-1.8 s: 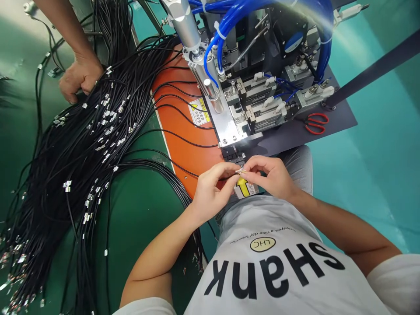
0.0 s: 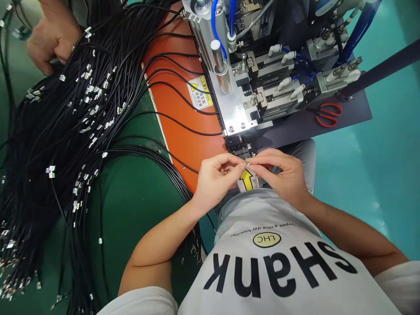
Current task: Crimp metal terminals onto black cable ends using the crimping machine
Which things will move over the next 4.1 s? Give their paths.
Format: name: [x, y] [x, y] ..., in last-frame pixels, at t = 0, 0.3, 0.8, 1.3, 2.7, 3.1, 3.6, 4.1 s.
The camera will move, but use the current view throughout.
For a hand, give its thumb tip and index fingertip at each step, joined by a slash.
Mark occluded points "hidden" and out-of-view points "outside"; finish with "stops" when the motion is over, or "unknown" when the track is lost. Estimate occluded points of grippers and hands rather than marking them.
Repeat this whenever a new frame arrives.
black cable with stripped end: [171, 154] [169, 154] [172, 152] [172, 144] stops
left hand: [252, 166]/[246, 168] [250, 167]/[246, 169] [243, 166]/[243, 162] [235, 154]/[240, 151] [249, 159]/[247, 160] [248, 161]/[249, 160] [230, 155]/[238, 149] [229, 155]/[242, 148]
right hand: [251, 166]/[246, 163] [250, 164]/[247, 163] [258, 155]/[256, 159] [252, 143]/[253, 146] [254, 159]/[251, 156] [255, 155]/[256, 159] [251, 143]/[254, 147] [250, 143]/[253, 146]

